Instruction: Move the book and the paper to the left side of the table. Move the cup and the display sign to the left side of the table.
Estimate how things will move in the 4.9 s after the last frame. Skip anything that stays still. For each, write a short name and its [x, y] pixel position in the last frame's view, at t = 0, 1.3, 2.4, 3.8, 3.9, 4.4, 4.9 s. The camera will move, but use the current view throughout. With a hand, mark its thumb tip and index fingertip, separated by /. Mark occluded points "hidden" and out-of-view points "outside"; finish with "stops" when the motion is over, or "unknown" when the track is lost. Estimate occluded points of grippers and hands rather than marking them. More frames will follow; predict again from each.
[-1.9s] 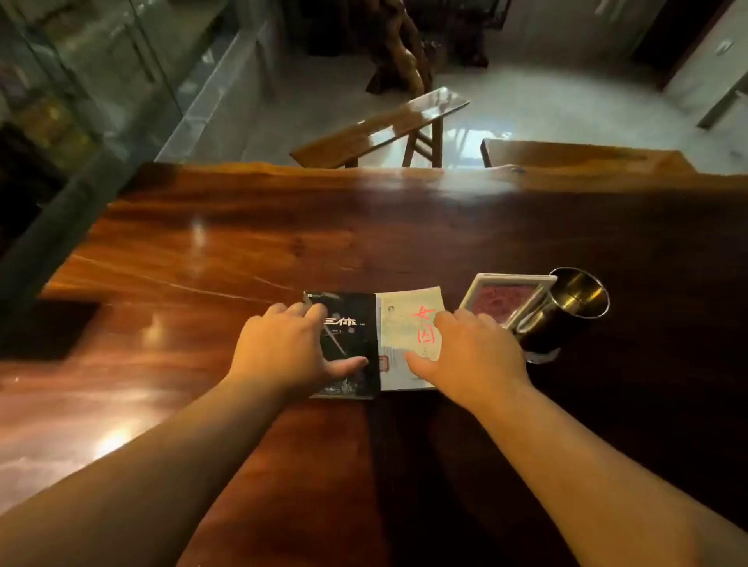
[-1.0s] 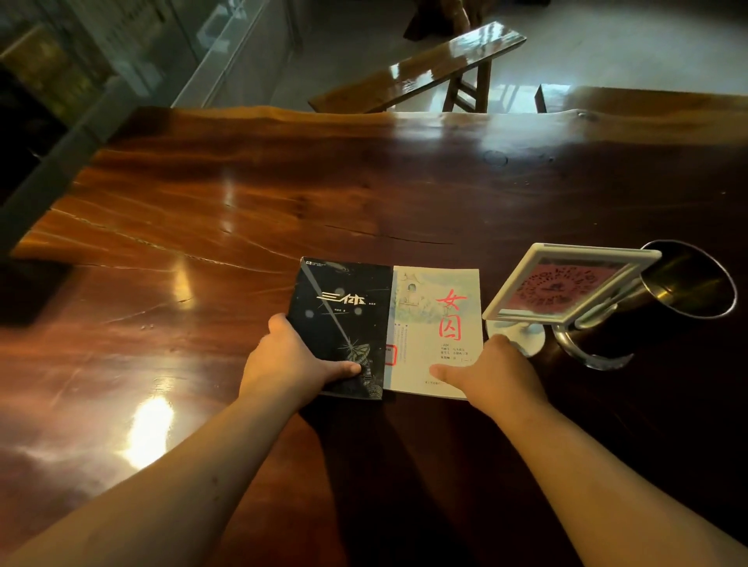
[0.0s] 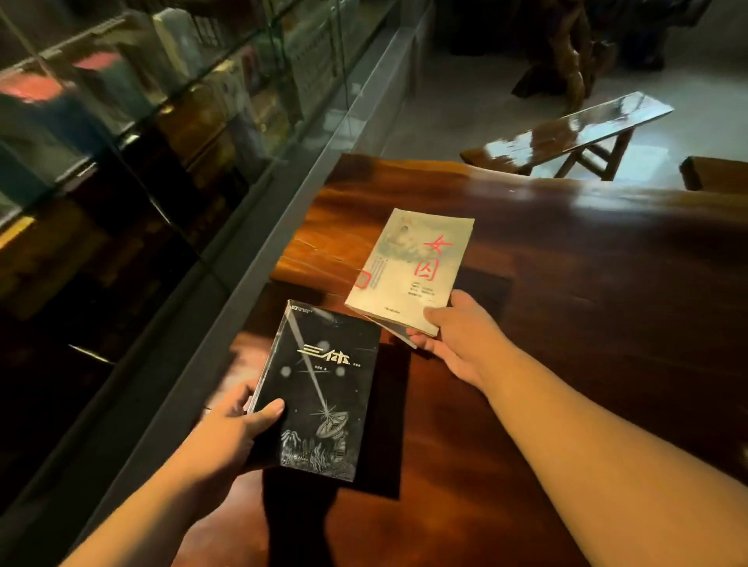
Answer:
black book: [318, 388] [273, 403] stops
cream paper booklet with red characters: [411, 270] [297, 263] stops
white-framed pink display sign: hidden hidden outside [387, 283] [377, 286] [369, 298] [372, 293]
tall metal cup: hidden hidden outside [459, 294] [447, 297] [443, 312] [444, 313]
left hand: [285, 406]/[287, 392] [320, 370]/[287, 311] outside [377, 251]/[386, 241] [363, 257]/[375, 243] [357, 276]/[367, 258] [379, 309]/[374, 247]
right hand: [425, 315]/[422, 296] [367, 347]/[390, 284] outside [479, 311]/[478, 309] [462, 310]/[463, 312] [454, 321]/[456, 325] [449, 341]/[462, 299]

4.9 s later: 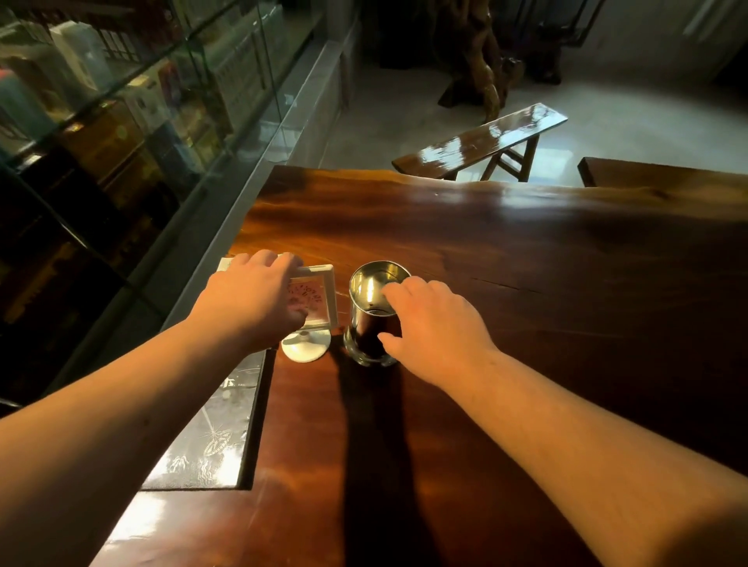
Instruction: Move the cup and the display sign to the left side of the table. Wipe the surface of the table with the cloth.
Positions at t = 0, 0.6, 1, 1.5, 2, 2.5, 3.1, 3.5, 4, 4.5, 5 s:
left hand: [311, 312]/[301, 255] outside unknown
right hand: [376, 334]/[385, 295] outside unknown

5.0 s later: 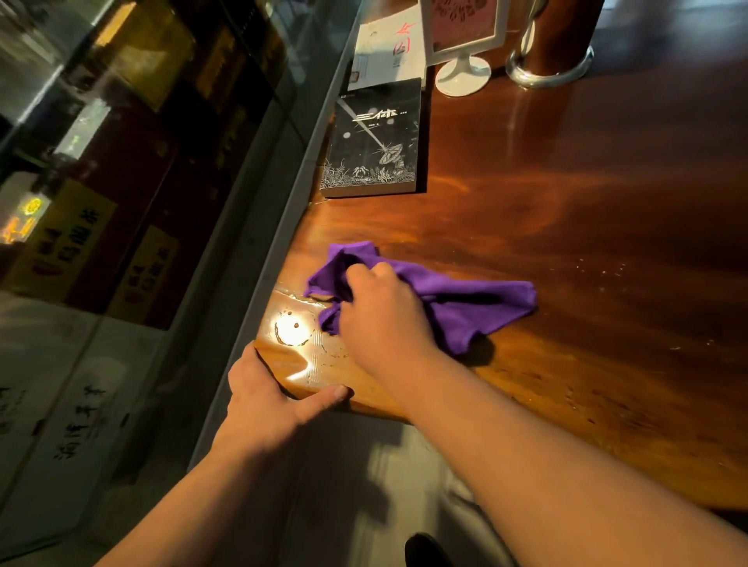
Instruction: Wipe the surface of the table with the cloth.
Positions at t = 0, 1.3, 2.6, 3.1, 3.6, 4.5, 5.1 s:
purple cloth: [418, 299] [372, 320] [472, 235] outside outside outside outside
left hand: [344, 393]/[282, 338] [342, 395]/[295, 346] [460, 316]/[378, 239] outside outside outside outside
right hand: [353, 299]/[351, 288] [325, 364]/[318, 340] [485, 239]/[477, 216] outside outside outside outside

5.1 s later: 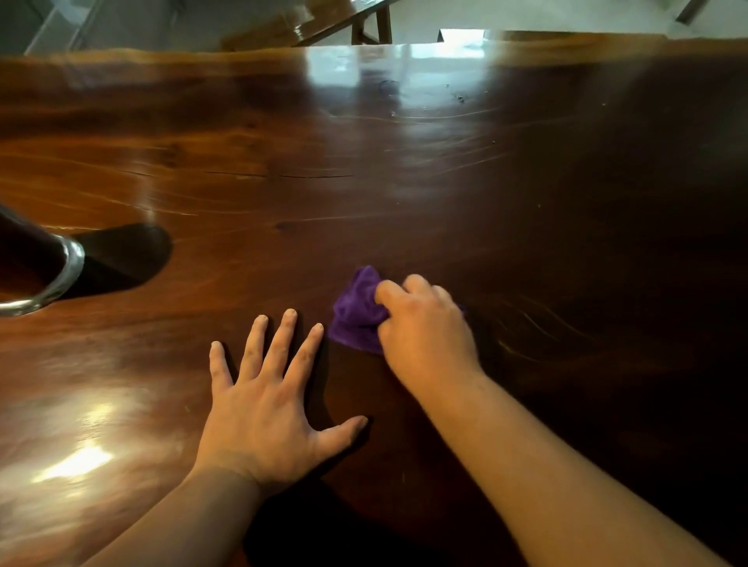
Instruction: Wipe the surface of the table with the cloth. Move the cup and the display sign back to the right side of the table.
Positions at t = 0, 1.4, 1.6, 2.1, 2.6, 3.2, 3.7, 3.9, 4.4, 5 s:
white-framed pink display sign: outside outside outside outside outside outside outside [50, 173] [319, 181] [351, 199]
tall metal cup: [29, 263] [29, 263] [29, 263] [29, 263] [29, 263] outside [62, 199] [228, 173] [453, 188] [463, 212]
purple cloth: [365, 311] [385, 289] [363, 312] [88, 486] [84, 537] stops
left hand: [366, 415]/[320, 329] [366, 413]/[321, 324] [317, 422]/[279, 333] outside outside outside outside outside [303, 127]/[296, 100] [332, 164]/[326, 138]
right hand: [390, 316]/[379, 300] [401, 288]/[396, 266] [374, 313]/[368, 291] [56, 502]/[25, 490] outside outside outside [175, 153]/[177, 147] [468, 184]/[468, 182] [481, 219]/[480, 214]

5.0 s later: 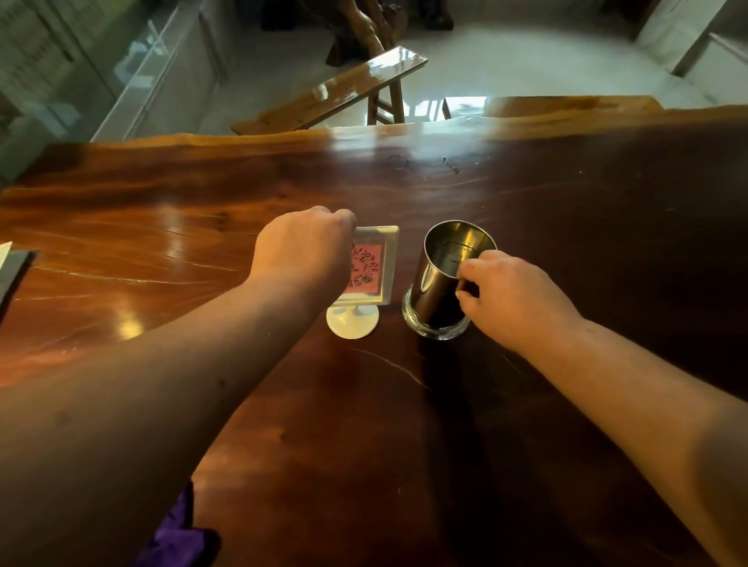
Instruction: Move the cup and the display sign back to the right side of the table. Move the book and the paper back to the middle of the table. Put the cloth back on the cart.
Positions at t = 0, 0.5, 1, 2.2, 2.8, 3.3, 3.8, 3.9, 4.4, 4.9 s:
black book: outside outside outside outside [19, 324] [151, 335] [166, 346] [145, 349] stops
cream paper booklet with red characters: [9, 269] [9, 269] [9, 269] [29, 280] [215, 302] [295, 317] [301, 322] [304, 317] stops
white-framed pink display sign: [362, 268] [344, 273] stops
purple cloth: [178, 535] [178, 535] [178, 535] [178, 535] [178, 535] [178, 535] [178, 535] [178, 535] [178, 535] [116, 547]
left hand: [348, 248]/[345, 231] [251, 237]/[219, 188] outside outside [8, 310]/outside [141, 319]/[122, 315] [164, 340]/[131, 311] [157, 346]/[124, 301] [45, 492]/[27, 479] outside
right hand: [457, 286]/[457, 281] [309, 217]/[328, 218] outside outside [188, 311]/[189, 305] [284, 332]/[291, 321] [289, 349]/[317, 328] [260, 359]/[281, 319] [66, 492]/[110, 450] outside/[60, 533]

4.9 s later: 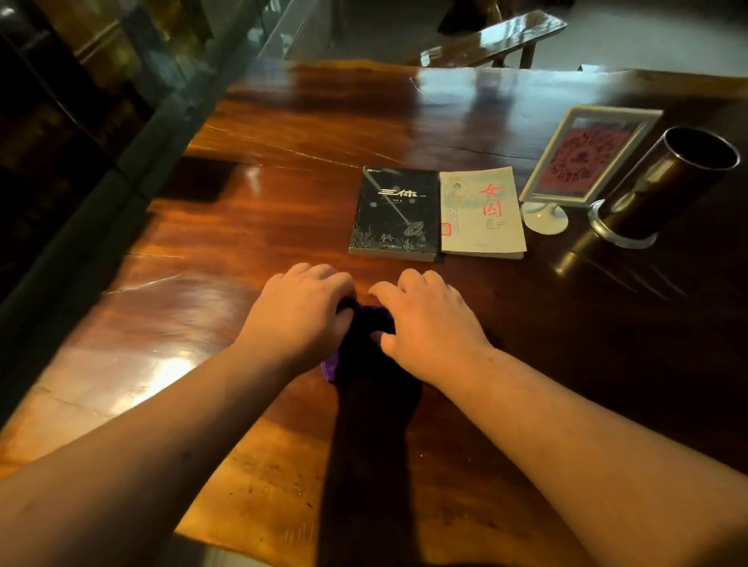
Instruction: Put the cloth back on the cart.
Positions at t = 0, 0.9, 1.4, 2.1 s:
purple cloth: [365, 345] outside hidden hidden
left hand: [352, 307]/[348, 301] outside unknown
right hand: [373, 331]/[377, 298] outside unknown

